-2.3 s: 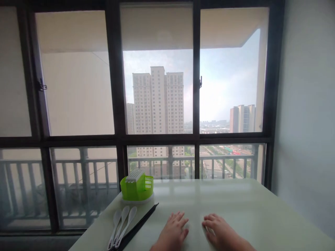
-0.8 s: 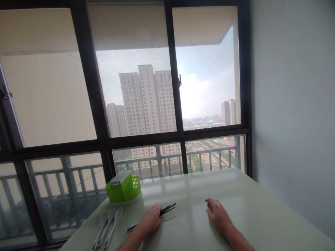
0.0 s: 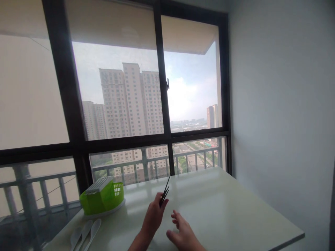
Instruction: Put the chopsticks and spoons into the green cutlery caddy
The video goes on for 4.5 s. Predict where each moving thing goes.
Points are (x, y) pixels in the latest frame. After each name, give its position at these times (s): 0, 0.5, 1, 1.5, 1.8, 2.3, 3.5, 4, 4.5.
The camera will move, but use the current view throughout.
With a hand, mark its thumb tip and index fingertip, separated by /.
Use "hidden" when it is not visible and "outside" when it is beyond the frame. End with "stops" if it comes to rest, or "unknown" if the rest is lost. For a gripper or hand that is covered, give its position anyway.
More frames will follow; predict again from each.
green cutlery caddy: (103, 199) (103, 199) (103, 199) (103, 199) (103, 199) (103, 199) (103, 199) (103, 199) (137, 188)
pair of black chopsticks: (162, 200) (175, 211) (200, 213) (200, 221) (204, 222) stops
pair of black chopsticks: (162, 201) (174, 211) (199, 214) (199, 221) stops
pair of black chopsticks: (163, 202) (173, 211) (198, 214) (198, 222) stops
white soup spoon: (93, 234) (93, 234) (93, 234) (93, 234) (93, 234) hidden (184, 228) (190, 227) (190, 227)
white soup spoon: (84, 234) (84, 234) (84, 234) (84, 234) (84, 234) hidden (183, 226) (186, 221) (186, 221)
white soup spoon: (75, 239) (75, 239) (75, 239) (75, 239) (75, 239) hidden (181, 227) stops
left hand: (166, 199)/(166, 200) (181, 203)/(179, 215) (177, 212)/(176, 210) (160, 241)/(161, 236) (105, 237)/(97, 239) unknown
right hand: (169, 234)/(171, 212) (172, 219)/(172, 205) (200, 214)/(198, 214) (203, 218)/(201, 219) (200, 219)/(201, 220) (191, 224)/(192, 223) (182, 212)/(183, 208) (209, 191)/(209, 195) (207, 191)/(207, 194)

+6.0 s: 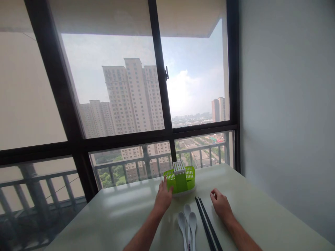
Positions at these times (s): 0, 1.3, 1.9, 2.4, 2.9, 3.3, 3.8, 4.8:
pair of black chopsticks: (210, 224) hidden (165, 204) (167, 203) (170, 162) (172, 170) (172, 172) (170, 173)
left hand: (171, 186)/(166, 177) (164, 212)/(165, 216) (163, 215)/(167, 211) (169, 221)/(172, 223) (167, 220)/(170, 215) (168, 222)/(170, 214) (168, 223)/(170, 215) (166, 218)/(168, 218)

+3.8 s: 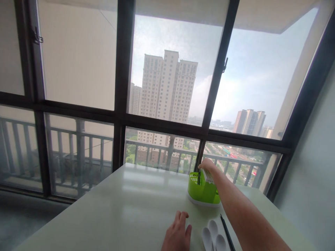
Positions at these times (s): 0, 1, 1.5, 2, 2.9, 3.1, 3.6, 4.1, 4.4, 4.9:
pair of black chopsticks: (228, 234) (236, 249) (238, 240) (197, 215) (200, 167) (199, 171) (199, 170) (200, 171) (202, 174) (202, 174)
pair of black chopsticks: (227, 234) (227, 234) (227, 234) (227, 234) (227, 234) (227, 234) (227, 234) (227, 234) (227, 234) outside
left hand: (187, 228)/(189, 220) (186, 221)/(188, 223) (188, 219)/(189, 224) (192, 226)/(195, 228) (186, 218)/(186, 218) (187, 219)/(187, 220) (186, 220)/(186, 221) (187, 220)/(188, 221) stops
right hand: (199, 167)/(202, 168) (226, 238)/(229, 241) (235, 228)/(231, 226) (199, 216)/(197, 215) (199, 156)/(200, 159) (195, 164)/(198, 165) (200, 164)/(198, 157) (201, 159)/(198, 156) (216, 172)/(216, 175) (228, 236)/(225, 234)

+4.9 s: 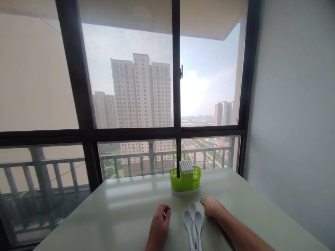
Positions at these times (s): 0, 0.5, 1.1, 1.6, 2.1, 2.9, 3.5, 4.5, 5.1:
pair of black chopsticks: (218, 223) (189, 201) (174, 200) (175, 156) (176, 166) stops
white soup spoon: (198, 227) (198, 227) (198, 227) (198, 227) (198, 227) (198, 227) (199, 230) (175, 173) (177, 177)
left hand: (170, 210)/(170, 213) (172, 213)/(176, 212) (174, 217)/(177, 218) (169, 211)/(172, 212) (170, 211)/(172, 216) (170, 211)/(172, 216) stops
right hand: (207, 212)/(205, 212) (189, 189)/(188, 189) (175, 191)/(175, 192) (180, 143)/(179, 145) (175, 160)/(177, 160) (177, 152)/(176, 150) (200, 215)/(200, 213) (175, 172)/(174, 173) (186, 175)/(184, 175)

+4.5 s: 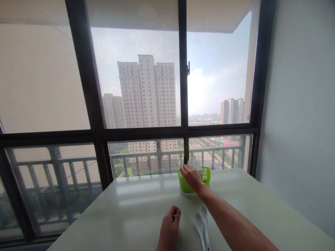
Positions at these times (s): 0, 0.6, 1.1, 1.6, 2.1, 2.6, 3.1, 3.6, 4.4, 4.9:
white soup spoon: (205, 222) (205, 222) (205, 224) (196, 163) (184, 173) (186, 175) stops
white soup spoon: (200, 229) (200, 229) (200, 229) (200, 229) (200, 229) (200, 229) (199, 228) (184, 163) (183, 171) (227, 167)
right hand: (184, 172)/(182, 173) (195, 176)/(193, 176) (206, 209)/(203, 208) (204, 156)/(202, 156) (185, 173)/(181, 172) (193, 170)/(192, 172) (200, 222)/(194, 218) (192, 153)/(190, 155) (184, 170)/(184, 171) (214, 211)/(217, 221)

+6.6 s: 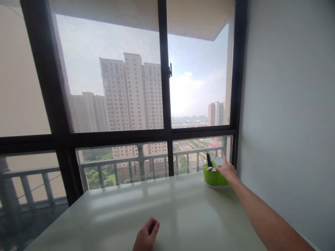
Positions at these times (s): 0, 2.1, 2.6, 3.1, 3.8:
left hand: (160, 222)/(157, 231) (187, 244)/(188, 230) (186, 243)/(188, 231) (178, 231)/(182, 223) (175, 236)/(180, 227)

